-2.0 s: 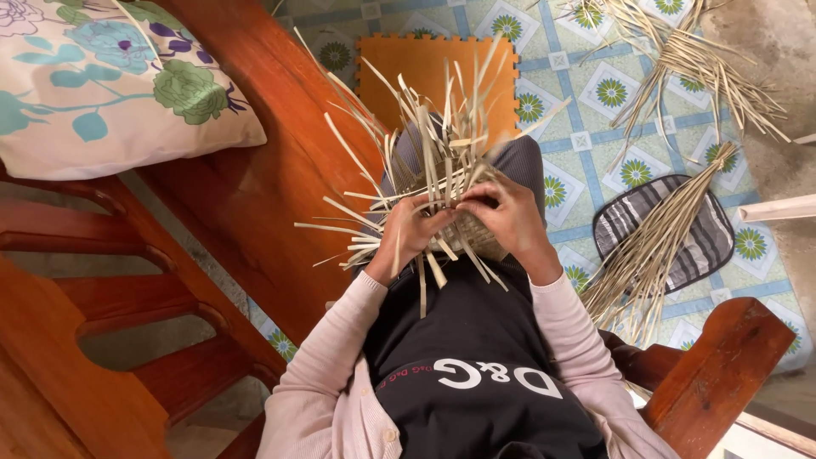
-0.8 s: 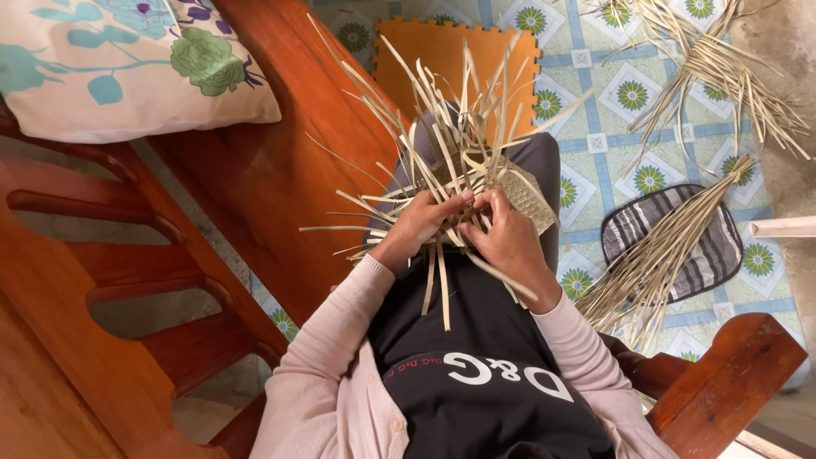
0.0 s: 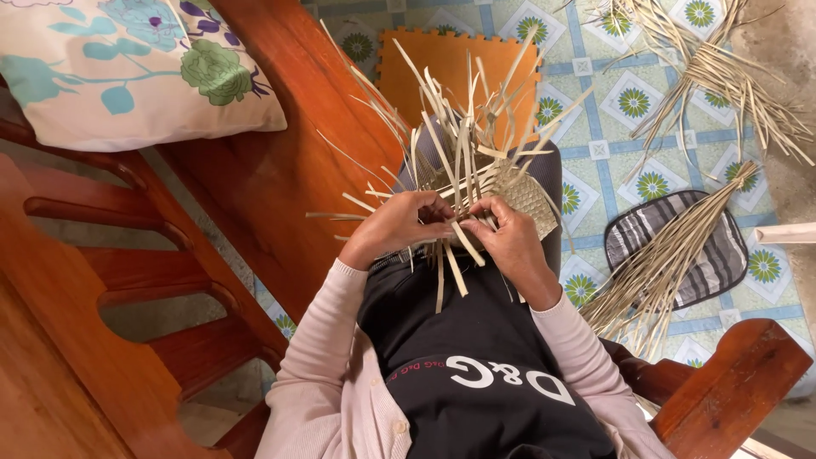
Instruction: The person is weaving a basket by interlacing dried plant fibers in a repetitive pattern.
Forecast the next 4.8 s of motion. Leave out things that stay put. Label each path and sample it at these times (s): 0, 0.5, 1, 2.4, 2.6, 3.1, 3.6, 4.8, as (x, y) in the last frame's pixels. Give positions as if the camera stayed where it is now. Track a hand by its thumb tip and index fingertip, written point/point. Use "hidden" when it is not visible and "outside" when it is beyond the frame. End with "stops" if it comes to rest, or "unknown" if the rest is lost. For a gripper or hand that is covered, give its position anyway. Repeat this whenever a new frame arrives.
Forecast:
left hand: (454, 234)/(450, 220) (392, 203)/(410, 200) (451, 203)/(440, 202) (424, 206)/(436, 207) (446, 204)/(439, 205) (446, 202)/(445, 204) (452, 207)/(454, 204) (457, 204)/(456, 202)
right hand: (464, 225)/(474, 213) (455, 218)/(456, 208) (463, 216)/(475, 211) (461, 216)/(456, 203) (461, 216)/(456, 204) (477, 218)/(474, 201) (460, 204)/(465, 199) (469, 215)/(462, 215)

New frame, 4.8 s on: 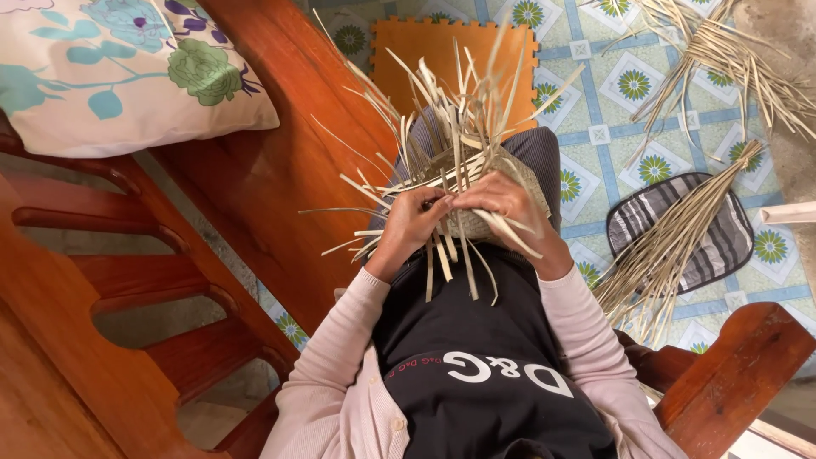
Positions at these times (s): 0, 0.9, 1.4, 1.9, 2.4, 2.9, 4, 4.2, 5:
left hand: (453, 196)/(452, 194) (461, 204)/(460, 199) (463, 207)/(463, 210) (467, 201)/(464, 205) (465, 200)/(454, 210) (459, 196)/(455, 201) (423, 210)/(424, 201) (437, 197)/(433, 196) (443, 191)/(442, 193)
right hand: (465, 207)/(458, 208) (459, 190)/(466, 184) (481, 211)/(476, 208) (471, 197)/(474, 192) (481, 265)/(466, 227) (469, 200)/(459, 172) (449, 216)/(445, 188) (453, 214)/(446, 186) (447, 189)/(447, 187)

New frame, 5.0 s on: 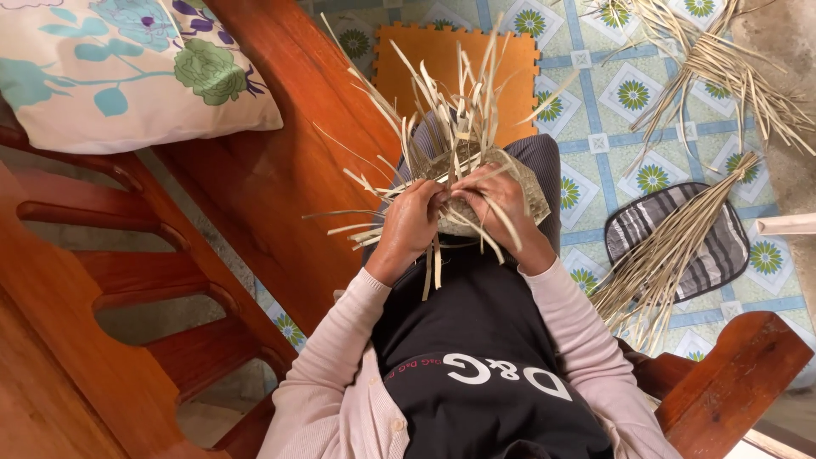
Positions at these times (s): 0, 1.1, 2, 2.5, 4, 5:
left hand: (446, 194)/(444, 196) (449, 198)/(453, 195) (457, 198)/(462, 200) (473, 209)/(471, 202) (475, 199)/(456, 230) (473, 195)/(467, 193)
right hand: (450, 193)/(451, 190) (457, 201)/(456, 200) (463, 205)/(468, 200) (468, 188)/(475, 184) (482, 224)/(483, 219) (480, 203)/(487, 197)

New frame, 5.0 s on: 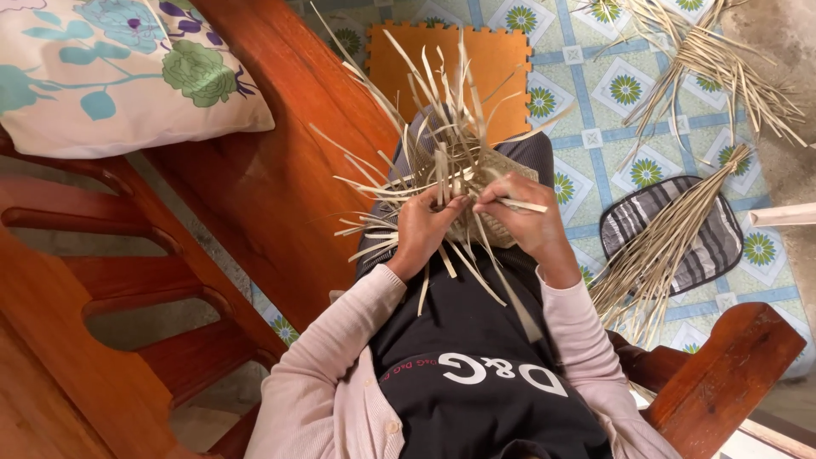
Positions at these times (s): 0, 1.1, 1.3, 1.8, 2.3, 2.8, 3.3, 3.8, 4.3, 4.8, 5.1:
left hand: (466, 196)/(460, 194) (438, 205)/(435, 202) (430, 205)/(423, 207) (438, 201)/(431, 204) (442, 203)/(439, 209) (438, 205)/(442, 203) (443, 203)/(444, 200) (442, 200)/(445, 198) (454, 202)/(454, 196) (455, 199)/(457, 197) (457, 193)/(457, 204)
right hand: (473, 204)/(480, 197) (456, 221)/(446, 196) (454, 220)/(444, 196) (454, 215)/(454, 189) (454, 215)/(450, 202) (442, 202)/(447, 198) (453, 203)/(442, 200) (457, 212)/(450, 206) (455, 186)/(463, 179) (463, 188)/(461, 188) (465, 198)/(471, 195)

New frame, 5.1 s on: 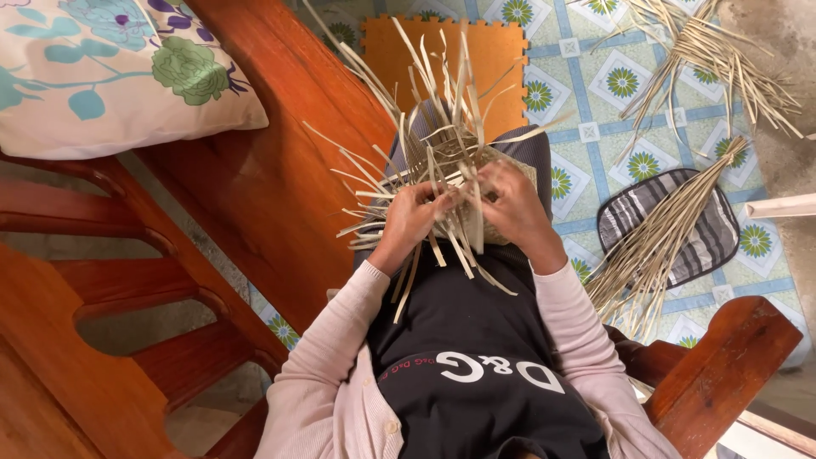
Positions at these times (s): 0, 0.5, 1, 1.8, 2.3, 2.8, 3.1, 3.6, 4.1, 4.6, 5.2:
left hand: (454, 189)/(455, 199) (464, 200)/(465, 196) (462, 193)/(458, 210) (460, 196)/(453, 209) (461, 194)/(462, 202) (472, 183)/(470, 191) (470, 192)/(469, 196) (462, 186)/(456, 206) (441, 195)/(437, 196) (434, 186)/(428, 191) (432, 192)/(432, 191)
right hand: (463, 194)/(469, 190) (469, 183)/(461, 180) (478, 209)/(474, 205) (472, 200)/(474, 193) (453, 219)/(469, 181) (466, 192)/(475, 186) (463, 190)/(478, 194) (446, 215)/(451, 189) (457, 213)/(454, 192) (454, 210)/(457, 197) (446, 207)/(436, 192)

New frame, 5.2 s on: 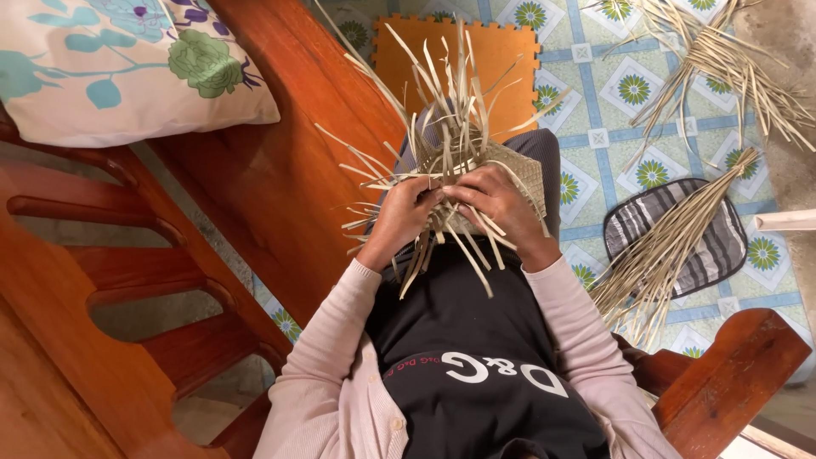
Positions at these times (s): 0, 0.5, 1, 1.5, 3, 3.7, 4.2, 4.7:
left hand: (441, 191)/(441, 191) (410, 205)/(415, 206) (436, 195)/(431, 198) (435, 193)/(436, 194) (451, 191)/(453, 189) (456, 193)/(457, 196) (466, 190)/(469, 186) (471, 191)/(474, 182)
right hand: (454, 207)/(445, 191) (452, 194)/(449, 194) (451, 192)/(447, 195) (451, 187)/(451, 184) (462, 194)/(458, 184) (464, 190)/(469, 185) (468, 176)/(465, 175) (469, 191)/(472, 182)

